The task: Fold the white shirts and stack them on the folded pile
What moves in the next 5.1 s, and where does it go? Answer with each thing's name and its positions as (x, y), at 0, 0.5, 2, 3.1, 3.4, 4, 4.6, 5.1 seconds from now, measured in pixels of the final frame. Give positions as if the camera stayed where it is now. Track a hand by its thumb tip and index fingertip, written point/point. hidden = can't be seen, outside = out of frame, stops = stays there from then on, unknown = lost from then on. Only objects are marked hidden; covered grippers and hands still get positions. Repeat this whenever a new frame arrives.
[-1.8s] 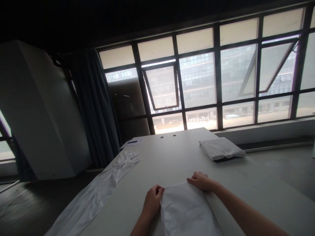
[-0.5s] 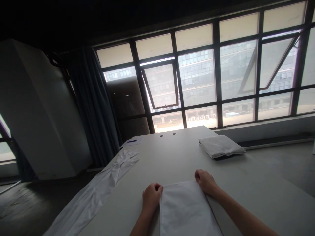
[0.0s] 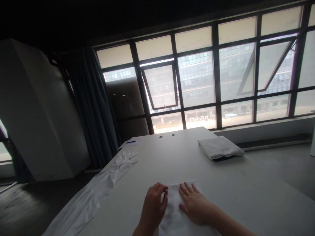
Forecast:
folded white shirt: (183, 210) (183, 193) (183, 191) (184, 195) (185, 195) (184, 194) (188, 204) (188, 207)
left hand: (166, 193)/(169, 191) (188, 228)/(178, 191) (172, 218)/(180, 216) (170, 230)/(174, 230) (168, 231)/(173, 231) (196, 220)/(188, 193) (197, 226)/(192, 198) (176, 201)/(167, 186)
right hand: (179, 207)/(178, 190) (196, 171)/(193, 169) (217, 215)/(205, 206) (220, 213)/(215, 209) (223, 214)/(217, 214) (199, 208)/(191, 192) (196, 214)/(190, 195) (197, 205)/(195, 187)

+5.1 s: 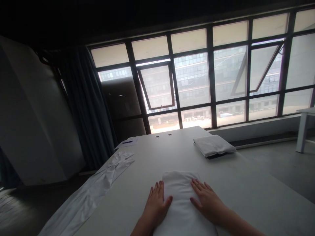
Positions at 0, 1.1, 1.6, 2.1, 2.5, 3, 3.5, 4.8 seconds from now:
folded white shirt: (182, 201) (186, 212) (184, 211) (186, 209) (179, 201) (181, 193) (180, 188) (181, 178)
left hand: (170, 196)/(162, 182) (184, 204)/(176, 187) (189, 211)/(189, 189) (184, 204)/(175, 186) (171, 194)/(165, 179) (190, 217)/(185, 190) (177, 216)/(168, 185) (161, 201)/(168, 198)
right hand: (190, 199)/(189, 183) (187, 199)/(188, 183) (191, 206)/(182, 187) (201, 195)/(192, 178) outside/(173, 209) (193, 186)/(191, 176) (189, 223)/(183, 192) (193, 201)/(189, 194)

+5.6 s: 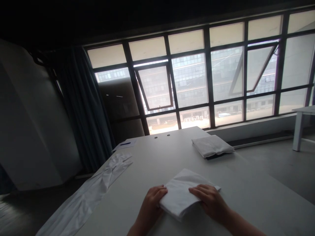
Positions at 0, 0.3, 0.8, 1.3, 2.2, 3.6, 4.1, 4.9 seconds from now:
folded white shirt: (185, 191) (178, 192) (184, 206) (182, 200) (183, 200) (181, 214) (189, 212) (186, 207)
left hand: (167, 203)/(169, 193) (159, 196)/(159, 193) (159, 190)/(155, 186) (189, 230)/(181, 200) (170, 207)/(174, 192) (171, 205)/(164, 189) (174, 206)/(171, 190) (167, 197)/(158, 185)
right hand: (200, 197)/(188, 191) (202, 192)/(197, 189) (201, 187)/(199, 180) (191, 214)/(182, 196) (192, 209)/(188, 205) (187, 204)/(187, 188) (182, 213)/(179, 193) (187, 226)/(179, 204)

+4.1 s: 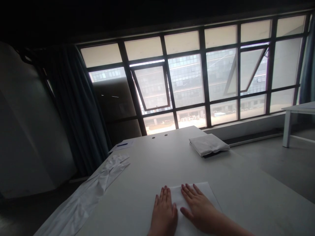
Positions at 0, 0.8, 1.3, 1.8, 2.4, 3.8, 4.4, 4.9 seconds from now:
folded white shirt: (188, 210) (185, 206) (189, 188) (186, 186) (188, 185) (189, 182) (203, 180) (221, 153)
left hand: (173, 205)/(169, 190) (166, 196)/(157, 185) outside/(190, 213) (187, 227)/(185, 208) (177, 207)/(181, 204) (173, 204)/(176, 200) (163, 194)/(163, 191) (169, 192)/(169, 192)
right hand: (181, 212)/(178, 192) (186, 223)/(178, 202) (192, 220)/(186, 192) (198, 214)/(194, 212) (199, 210)/(190, 206) (197, 203)/(182, 193) (206, 179)/(201, 173) (220, 141)/(217, 138)

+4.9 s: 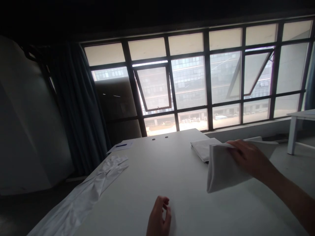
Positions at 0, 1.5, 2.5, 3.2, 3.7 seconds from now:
folded white shirt: (233, 164) (212, 147) stops
left hand: (171, 205)/(170, 204) (171, 210)/(172, 203) (171, 212)/(172, 204) (171, 218)/(175, 208) (173, 220)/(173, 208)
right hand: (229, 149)/(225, 144) (211, 157)/(212, 152) (225, 152)/(229, 150) unknown

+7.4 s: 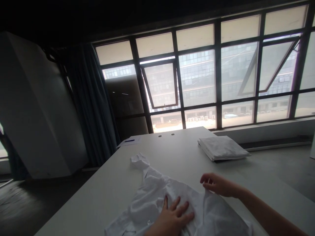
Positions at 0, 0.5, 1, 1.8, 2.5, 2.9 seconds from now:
left hand: (187, 235)/(194, 216) (185, 234)/(183, 199) (187, 233)/(186, 198) outside/(185, 203) (181, 211)/(174, 190) (180, 211)/(172, 192)
right hand: (204, 186)/(202, 185) (210, 200)/(204, 193) (199, 180)/(202, 179) (202, 181)/(206, 188) (211, 167)/(208, 163) (200, 191)/(198, 180)

